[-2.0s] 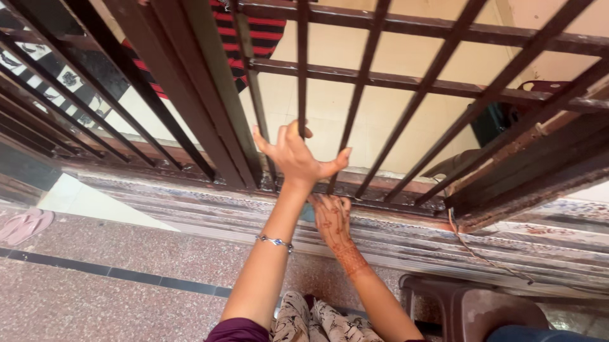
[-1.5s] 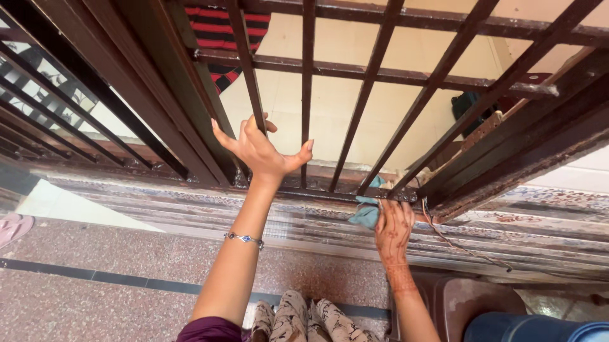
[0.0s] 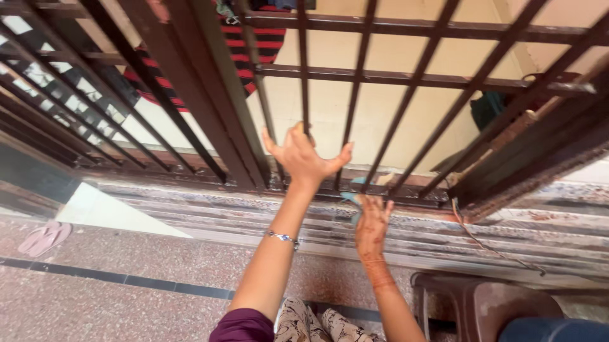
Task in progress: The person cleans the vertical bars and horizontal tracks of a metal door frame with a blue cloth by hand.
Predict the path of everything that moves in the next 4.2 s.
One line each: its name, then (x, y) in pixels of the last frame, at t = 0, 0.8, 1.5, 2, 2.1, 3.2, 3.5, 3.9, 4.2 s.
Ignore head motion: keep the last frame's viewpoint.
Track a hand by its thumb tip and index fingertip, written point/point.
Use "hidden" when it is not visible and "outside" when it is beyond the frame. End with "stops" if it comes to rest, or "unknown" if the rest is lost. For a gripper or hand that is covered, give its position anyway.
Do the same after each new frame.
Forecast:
blue and beige cleaning cloth: (354, 201) (288, 202) (258, 194) (273, 182) (266, 189) (272, 149) (262, 173) (262, 105) (237, 163)
left hand: (349, 142)/(304, 124) (306, 161)/(300, 140) (247, 135)/(257, 123) (253, 142)/(256, 128) (252, 142)/(256, 129) (209, 121)/(212, 102) (211, 106)/(215, 87) (203, 106)/(211, 88) (203, 105)/(209, 92)
right hand: (365, 212)/(362, 194) (294, 196)/(290, 186) (273, 181)/(275, 178) (275, 190)/(276, 175) (273, 189)/(274, 174) (263, 153)/(262, 141) (259, 180)/(254, 169) (246, 131)/(254, 105) (230, 178)/(224, 160)

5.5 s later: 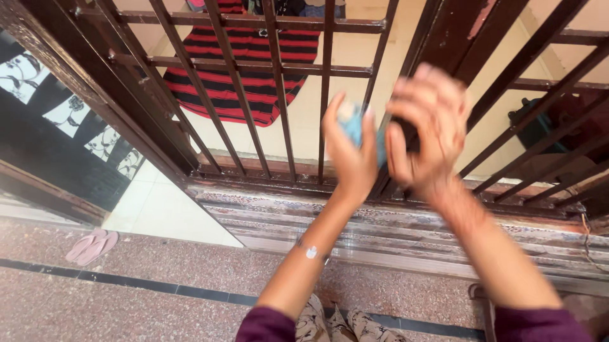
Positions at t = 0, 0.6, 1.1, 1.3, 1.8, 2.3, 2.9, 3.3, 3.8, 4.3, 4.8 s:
blue and beige cleaning cloth: (356, 125) (372, 144) (350, 192) (348, 200) (332, 111) (339, 172) (309, 182) (313, 129) (313, 179) (284, 194) (309, 115)
left hand: (366, 121)/(340, 103) (365, 118)/(359, 102) (348, 172)/(340, 160) (338, 189)/(341, 164) (341, 94)/(317, 82) (331, 150)/(321, 145) (300, 166)/(290, 153) (303, 94)/(300, 96) (307, 156)/(304, 158) (281, 182)/(276, 172) (306, 117)/(300, 101)
right hand: (388, 126)/(386, 104) (369, 72)/(360, 64) (375, 76)/(362, 67) (368, 81)/(365, 60) (371, 88)/(367, 59) (362, 92)/(365, 59) (322, 111)/(327, 77) (331, 109)/(326, 91) (328, 110)/(314, 114) (329, 110)/(319, 114) (344, 119)/(377, 94)

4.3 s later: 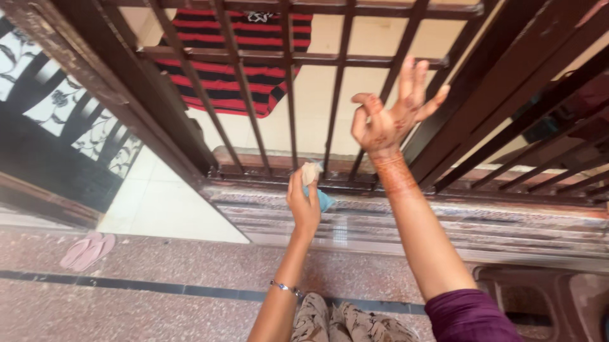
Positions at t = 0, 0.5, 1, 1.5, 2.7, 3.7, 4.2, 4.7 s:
blue and beige cleaning cloth: (316, 188) (356, 102) (327, 106) (334, 109) (331, 171) (316, 130) (314, 168) (272, 156)
left hand: (313, 176)/(306, 166) (351, 105)/(348, 87) (339, 108)/(334, 95) (326, 95)/(319, 90) (332, 151)/(325, 144) (312, 104)/(311, 107) (301, 153)/(310, 156) (249, 160)/(234, 152)
right hand: (368, 97)/(357, 101) (392, 105)/(427, 75) (398, 99)/(423, 83) (388, 95)/(387, 91) (383, 90)/(410, 65) (340, 110)/(336, 86) (340, 109)/(336, 85) (340, 112)/(337, 91)

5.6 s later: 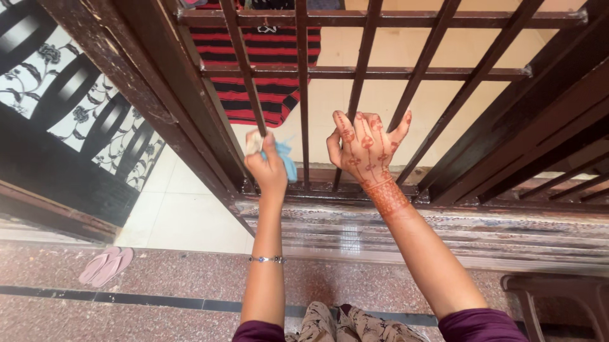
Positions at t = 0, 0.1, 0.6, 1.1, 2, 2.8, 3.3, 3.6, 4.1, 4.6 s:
blue and beige cleaning cloth: (278, 157) (281, 171) (265, 192) (232, 111) (236, 179) (238, 196) (247, 204) (265, 207) (309, 204) (362, 204)
left hand: (268, 135)/(273, 136) (272, 152)/(275, 151) (250, 186)/(241, 170) (239, 106)/(201, 100) (220, 177)/(209, 165) (243, 198)/(214, 191) (257, 206)/(239, 200) (274, 210)/(257, 203) (317, 207)/(298, 200) (372, 208)/(354, 198)
right hand: (342, 126)/(338, 111) (342, 127)/(338, 111) (346, 128)/(342, 115) (350, 131)/(345, 118) (351, 133)/(344, 118) (345, 133)/(343, 118) (331, 133)/(331, 117) (299, 164)/(294, 129) (361, 232)/(334, 211) (393, 228)/(382, 204)

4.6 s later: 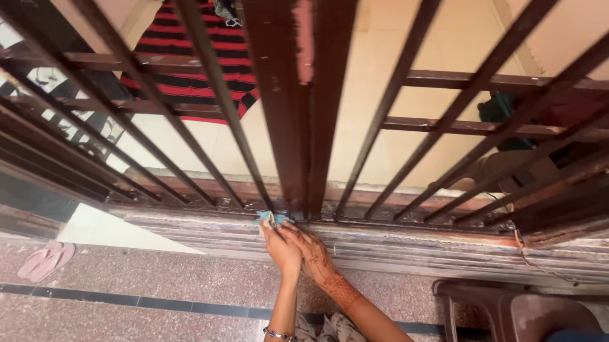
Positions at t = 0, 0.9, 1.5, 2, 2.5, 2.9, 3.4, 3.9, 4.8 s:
blue and beige cleaning cloth: (272, 222) (452, 240) (541, 229) (535, 223) (540, 225) (545, 226) (540, 227) outside (589, 208)
left hand: (281, 227)/(265, 216) (451, 253)/(432, 227) (554, 251)/(542, 224) (599, 191)/outside (574, 187)/outside (576, 189)/outside (573, 189)/outside (573, 188)/outside (566, 191)/(603, 176)
right hand: (293, 249)/(283, 227) (437, 272)/(460, 235) (534, 251)/(537, 228) (520, 224)/(521, 226) (522, 227)/(526, 228) (514, 222)/(518, 221) (512, 222)/(513, 225) outside (570, 207)/(576, 195)

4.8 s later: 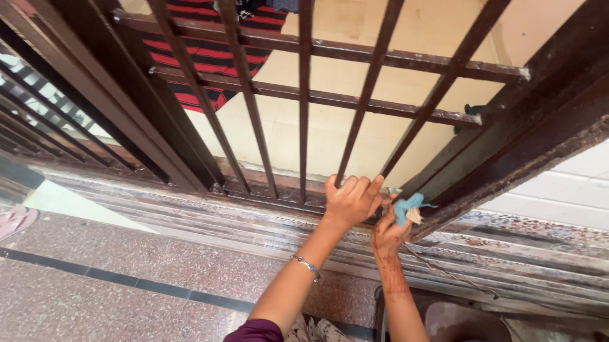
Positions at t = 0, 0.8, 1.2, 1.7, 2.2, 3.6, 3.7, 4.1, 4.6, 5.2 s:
blue and beige cleaning cloth: (408, 209) (385, 131) (391, 167) (391, 147) (349, 193) (314, 155) (314, 166) (307, 198) (290, 127) (296, 174)
left hand: (381, 190)/(379, 172) (267, 306)/(287, 273) (228, 280)/(245, 236) (298, 165)/(270, 128) (316, 147)/(290, 118) (277, 138)/(285, 128) (277, 139)/(285, 129) (277, 147)/(280, 130) (256, 136)/(236, 113) (256, 135)/(248, 120)
right hand: (394, 207)/(402, 197) (353, 155)/(392, 127) (344, 180)/(396, 160) (383, 148)/(390, 140) (341, 191)/(345, 188) (305, 153)/(320, 144) (305, 164)/(319, 154) (299, 201)/(312, 190) (276, 131)/(288, 121) (286, 174)/(294, 167)

